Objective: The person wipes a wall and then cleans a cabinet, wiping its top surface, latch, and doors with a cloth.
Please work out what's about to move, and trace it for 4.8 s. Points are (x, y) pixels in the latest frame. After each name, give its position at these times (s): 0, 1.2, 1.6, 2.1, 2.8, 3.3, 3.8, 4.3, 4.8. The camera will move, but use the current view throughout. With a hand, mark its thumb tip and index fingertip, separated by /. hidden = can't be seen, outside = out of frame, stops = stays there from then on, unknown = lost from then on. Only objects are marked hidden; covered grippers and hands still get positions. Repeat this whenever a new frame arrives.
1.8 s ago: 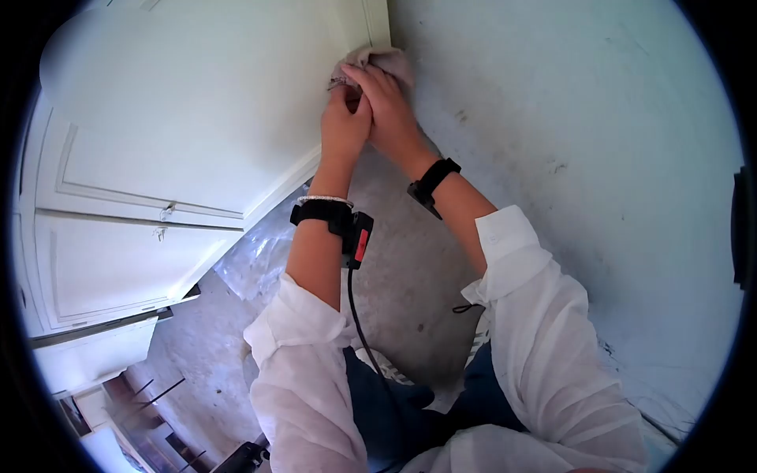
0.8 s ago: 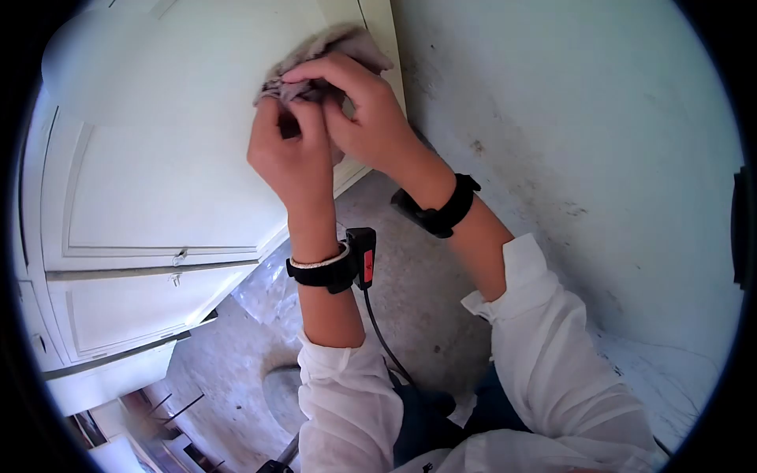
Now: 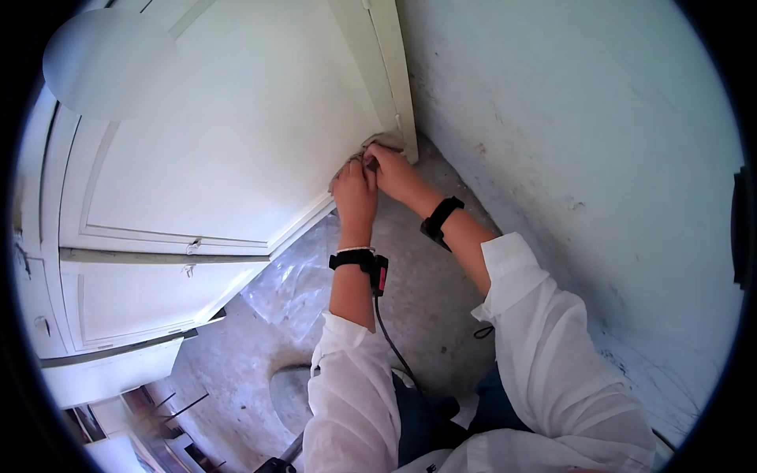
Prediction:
grey-pink cleaning cloth: (373, 150) (363, 109) (336, 78) (327, 91) (299, 103) (280, 121) (287, 130) (244, 138) (318, 113)
left hand: (366, 165)/(361, 167) (360, 141)/(359, 139) (346, 119)/(336, 121) (339, 110)/(331, 111) (307, 112)/(301, 110) (279, 126)/(283, 116) (273, 133)/(276, 127) (263, 144)/(271, 150) (265, 120)/(272, 141)
right hand: (370, 161)/(367, 156) (365, 126)/(347, 121) (336, 104)/(321, 96) (322, 113)/(308, 101) (298, 125)/(274, 107) (270, 151)/(246, 127) (274, 209)/(243, 187) (250, 242)/(254, 232) (255, 247)/(305, 238)

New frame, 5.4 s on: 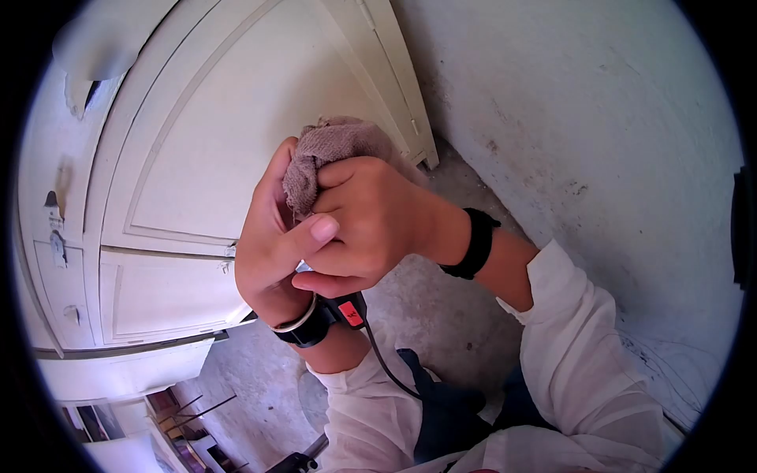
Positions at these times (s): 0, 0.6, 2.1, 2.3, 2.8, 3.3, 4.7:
grey-pink cleaning cloth: (337, 149) (337, 142) (334, 153) (326, 160) (287, 183) (308, 141) (359, 76)
left hand: (335, 220)/(328, 134) (344, 216)/(328, 137) (350, 174)/(343, 141) (345, 180)/(337, 154) (308, 202)/(308, 183) (292, 135)/(291, 128) (374, 112)/(368, 111)
right hand: (303, 270)/(335, 247) (303, 261)/(319, 236) (327, 220)/(327, 210) (323, 218)/(319, 211) (289, 237)/(291, 228) (323, 160)/(311, 138) (370, 112)/(374, 68)

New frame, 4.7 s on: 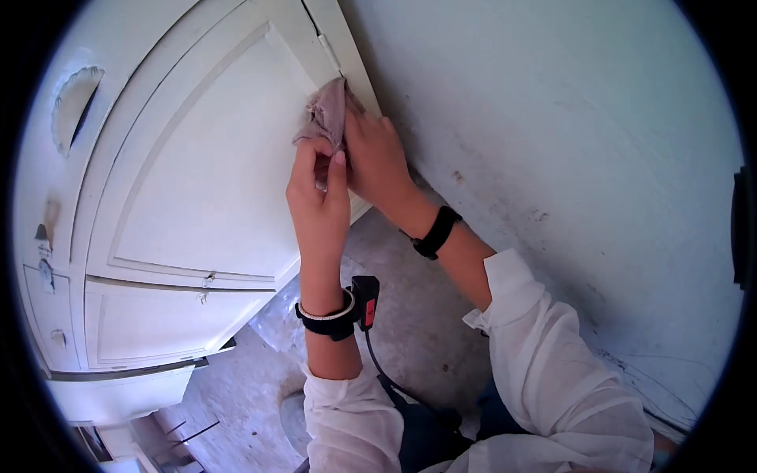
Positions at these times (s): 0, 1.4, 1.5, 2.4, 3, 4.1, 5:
grey-pink cleaning cloth: (326, 118) (333, 140) (329, 137) (333, 149) (333, 145) (326, 139) (315, 115)
left hand: (340, 155)/(335, 154) (317, 164)/(316, 163) (315, 162)/(315, 161) (325, 172)/(324, 172) (327, 170)/(327, 170) (325, 157)/(323, 156) (309, 163)/(314, 151)
right hand: (338, 152)/(341, 109) (363, 155)/(351, 119) (354, 155)/(344, 118) (355, 170)/(344, 141) (352, 173)/(343, 147) (333, 173)/(328, 155) (304, 160)/(300, 122)

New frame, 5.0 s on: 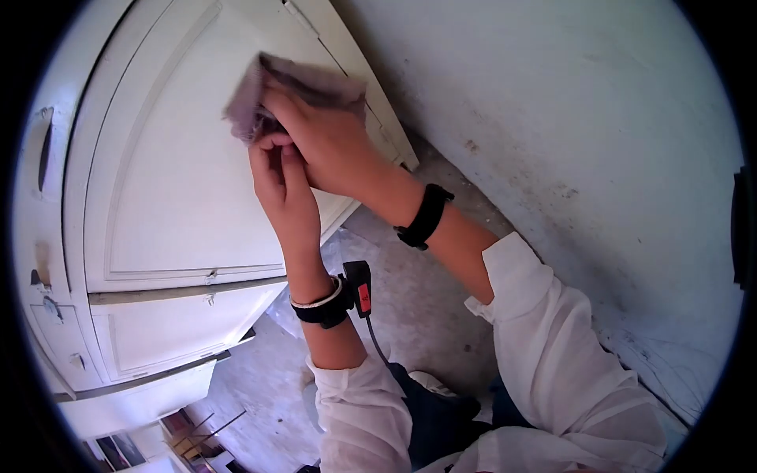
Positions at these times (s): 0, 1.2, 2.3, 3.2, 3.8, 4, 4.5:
grey-pink cleaning cloth: (290, 92) (402, 148) hidden hidden hidden hidden hidden
left hand: (290, 147)/(294, 132) (407, 201)/(403, 188) unknown
right hand: (284, 145)/(273, 102) (439, 129)/(428, 130) unknown

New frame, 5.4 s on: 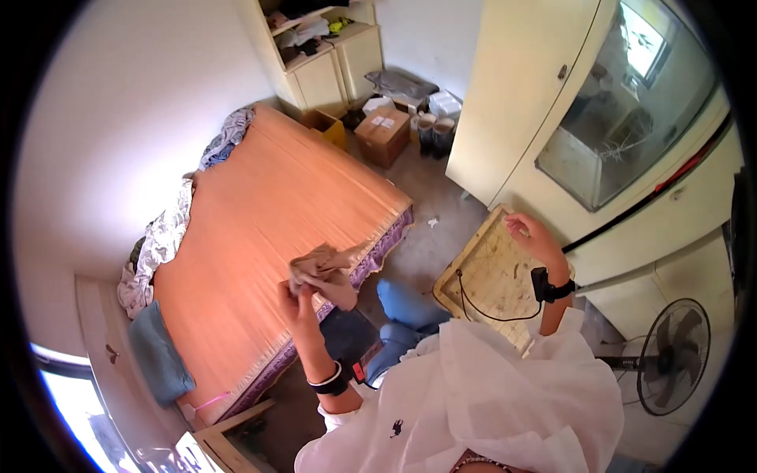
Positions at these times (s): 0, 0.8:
grey-pink cleaning cloth: (323, 272) (380, 149)
left hand: (304, 281)/(303, 277) (366, 142)/(363, 145)
right hand: (510, 227)/(508, 219) (501, 131)/(498, 133)

